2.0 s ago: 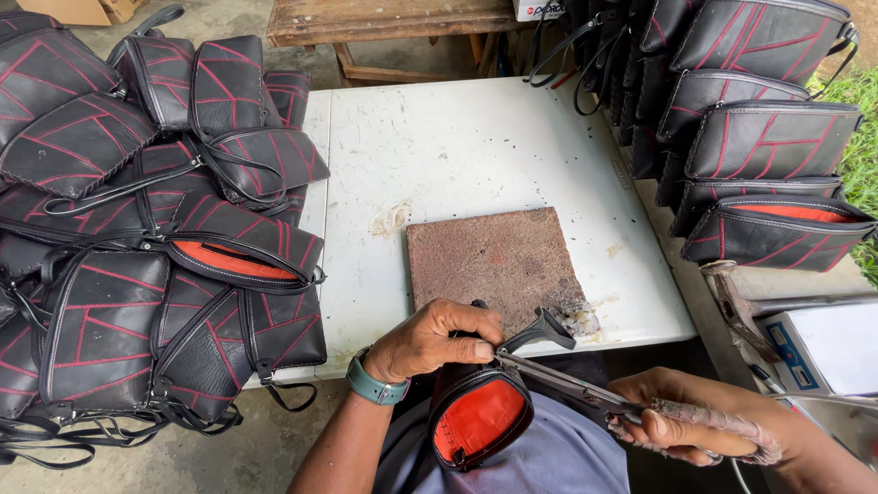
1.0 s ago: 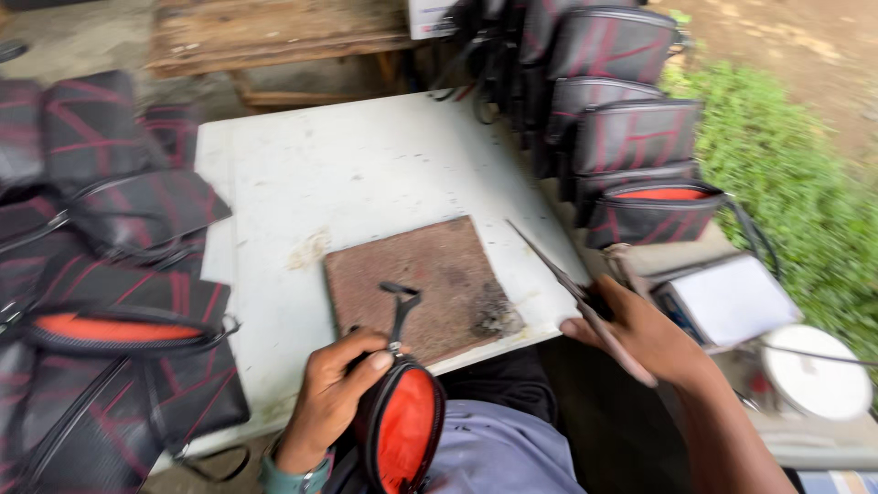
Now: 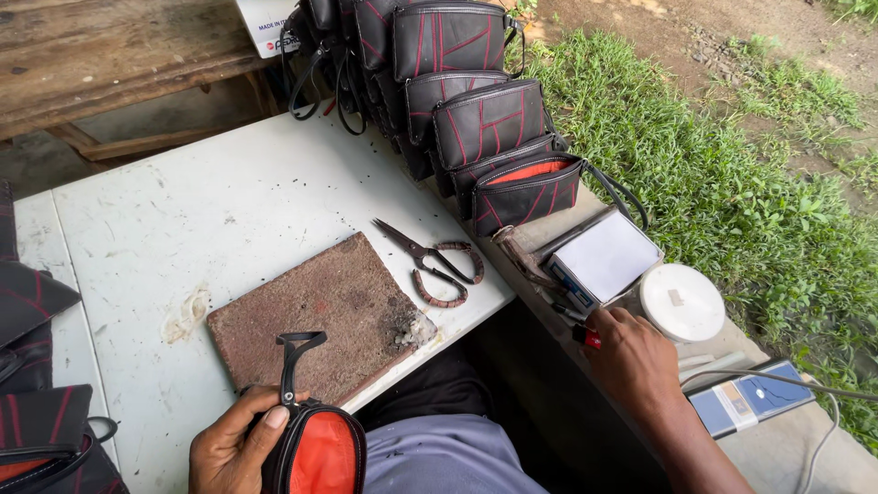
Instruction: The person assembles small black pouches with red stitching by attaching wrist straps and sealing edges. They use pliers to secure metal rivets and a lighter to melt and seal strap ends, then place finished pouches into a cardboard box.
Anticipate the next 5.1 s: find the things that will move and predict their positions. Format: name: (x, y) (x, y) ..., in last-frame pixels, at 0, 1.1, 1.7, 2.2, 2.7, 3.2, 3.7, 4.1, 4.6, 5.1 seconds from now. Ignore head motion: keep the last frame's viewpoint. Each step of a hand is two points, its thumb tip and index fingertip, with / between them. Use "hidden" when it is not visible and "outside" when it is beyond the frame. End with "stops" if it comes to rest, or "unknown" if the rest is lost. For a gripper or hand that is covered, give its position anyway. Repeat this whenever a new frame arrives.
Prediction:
black pouch with red stitching, orange lining and wrist strap: (318, 451) (314, 474) (317, 477) (317, 478) (320, 479) (319, 479) (319, 481) (322, 481) (324, 479) (329, 460)
red lighter: (590, 338) (433, 352) (418, 346) (418, 345) (417, 346) (415, 346) (414, 346) (413, 345) (416, 343) (472, 311)
left hand: (280, 412)/(294, 397) (291, 417)/(306, 406) (291, 417)/(307, 405) (290, 417)/(308, 407) (293, 418)/(309, 405) (294, 417)/(312, 407) (295, 418)/(312, 407) (297, 417)/(314, 406) (300, 417)/(317, 406) (299, 424)/(312, 412)
right hand: (582, 351)/(595, 331) (425, 360)/(433, 315) (417, 359)/(414, 274) (417, 356)/(415, 272) (408, 363)/(409, 275) (417, 357)/(410, 274) (416, 354)/(413, 272) (419, 356)/(412, 272) (416, 372)/(411, 277) (485, 335)/(477, 307)

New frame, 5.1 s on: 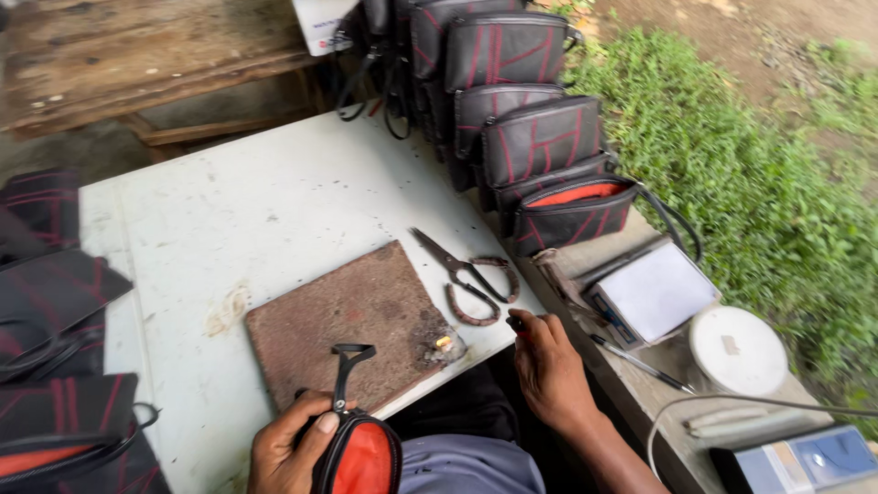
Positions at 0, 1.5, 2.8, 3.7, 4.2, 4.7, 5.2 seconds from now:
black pouch with red stitching, orange lining and wrist strap: (359, 454) (350, 447) outside (395, 476) (403, 483) (448, 449) (473, 418)
red lighter: (516, 324) (766, 320) (741, 329) stops
left hand: (333, 415)/(346, 404) (309, 415)/(324, 401) (336, 464)/(340, 455) (401, 461)/(395, 404) (420, 463)/(411, 408) (462, 411)/(450, 384) (486, 397)/(454, 351)
right hand: (525, 346)/(519, 318) (759, 356)/(750, 320) (438, 471)/(430, 433) (432, 410)/(433, 403) (438, 419)/(443, 410) (467, 370)/(472, 368) (476, 342)/(480, 341)

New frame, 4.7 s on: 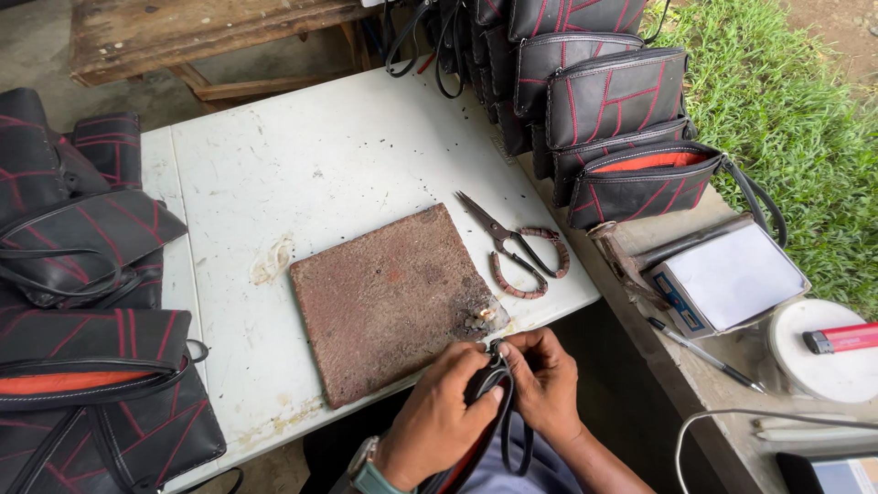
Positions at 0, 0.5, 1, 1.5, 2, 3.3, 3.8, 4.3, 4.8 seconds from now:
black pouch with red stitching, orange lining and wrist strap: (480, 425) (508, 397) (497, 397) (496, 397) (496, 396) (350, 459) (382, 451) (408, 448) (400, 454)
left hand: (501, 390)/(488, 361) (526, 378)/(494, 326) (504, 356)/(482, 319) (500, 354)/(481, 318) (501, 381)/(482, 328) (317, 390)/(376, 360) (347, 379)/(355, 345) (363, 372)/(371, 342) (365, 377)/(374, 352)
right hand: (505, 348)/(510, 346) (516, 319)/(521, 319) (508, 310)/(514, 314) (509, 307)/(516, 311) (517, 315)/(525, 312) (406, 392)/(395, 346) (405, 371)/(391, 337) (413, 363)/(393, 348) (401, 355)/(402, 350)

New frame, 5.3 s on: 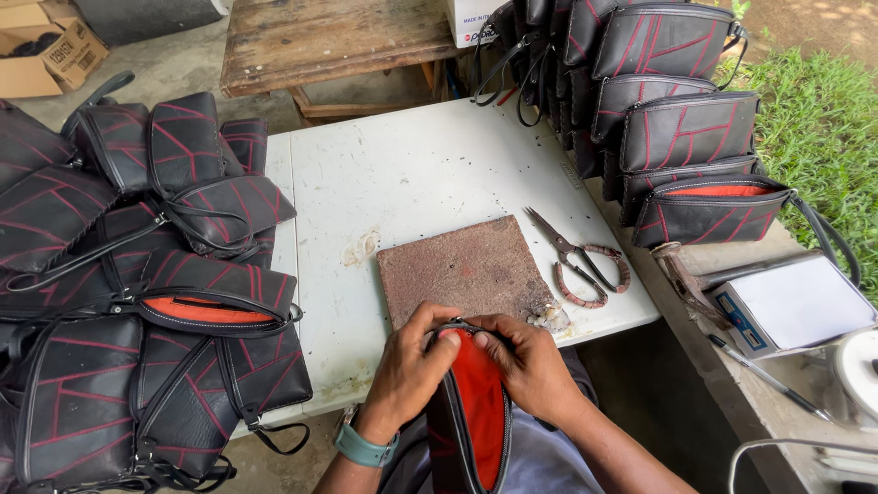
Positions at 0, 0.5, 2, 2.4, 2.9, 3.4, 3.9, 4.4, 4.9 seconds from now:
black pouch with red stitching, orange lining and wrist strap: (469, 409) (472, 412) (496, 419) (505, 416) (536, 420) (566, 427) (585, 434) (592, 395) (577, 359)
left hand: (449, 335)/(452, 321) (445, 324)/(443, 343) (481, 419)/(474, 402) (495, 398)/(485, 381) (513, 387)/(510, 373) (545, 454)/(551, 438) (590, 464)/(552, 461) (580, 400)/(586, 376) (565, 362)/(564, 331)
right hand: (478, 340)/(470, 327) (478, 344)/(467, 342) (517, 416)/(521, 398) (515, 401)/(533, 395) (556, 395)/(569, 390) (604, 420)/(588, 374) (623, 432)/(603, 419) (603, 378)/(611, 366) (581, 326)/(599, 319)

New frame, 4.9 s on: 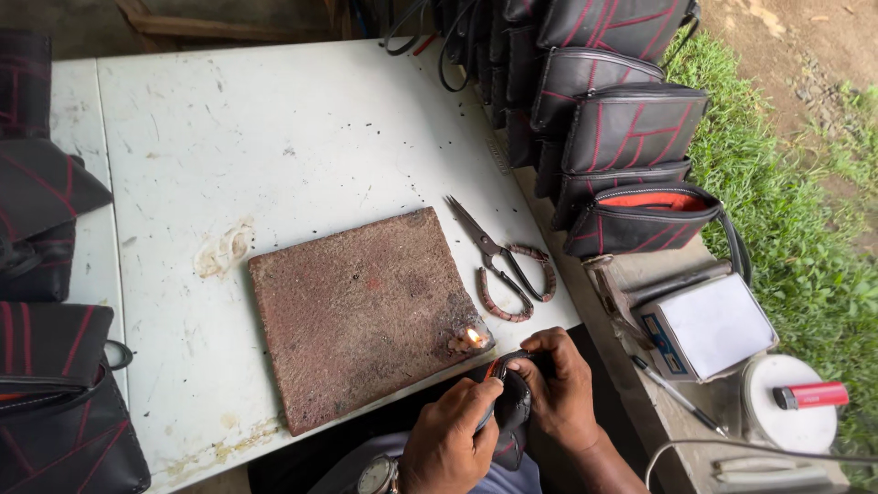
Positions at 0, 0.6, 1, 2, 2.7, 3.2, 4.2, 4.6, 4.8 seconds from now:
black pouch with red stitching, orange lining and wrist strap: (508, 409) (490, 389) (488, 393) (484, 396) (486, 397) (489, 400) stops
left hand: (494, 415)/(494, 379) (477, 388)/(482, 361) (475, 388)/(482, 362) (470, 390)/(474, 361) (468, 385)/(470, 355) (471, 388)/(476, 358) (466, 388)/(466, 359) (464, 384)/(465, 357) (472, 393)/(471, 360)
right hand: (510, 360)/(532, 353) (503, 344)/(519, 338) (507, 345)/(521, 339) (495, 347)/(513, 341) (493, 344)/(509, 338) (500, 347)/(517, 342) stops

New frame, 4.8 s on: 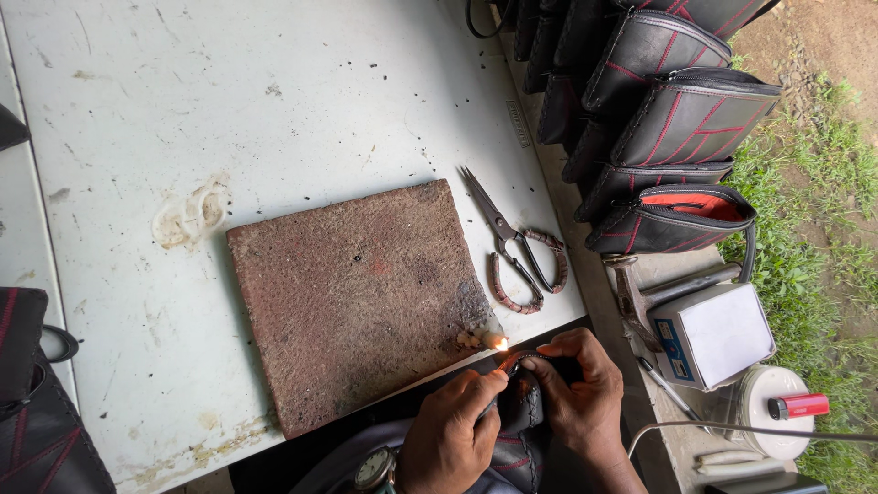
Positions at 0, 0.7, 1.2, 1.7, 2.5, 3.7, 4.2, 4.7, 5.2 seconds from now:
black pouch with red stitching, orange lining and wrist strap: (517, 423) (514, 424) (517, 422) (523, 434) outside outside outside outside outside
left hand: (496, 405)/(500, 370) (490, 400)/(495, 369) (492, 400)/(495, 368) (500, 424)/(508, 387) outside outside outside outside outside
right hand: (526, 358)/(546, 353) (523, 357)/(540, 351) (523, 355)/(539, 351) (537, 378)/(550, 359) outside outside outside outside outside

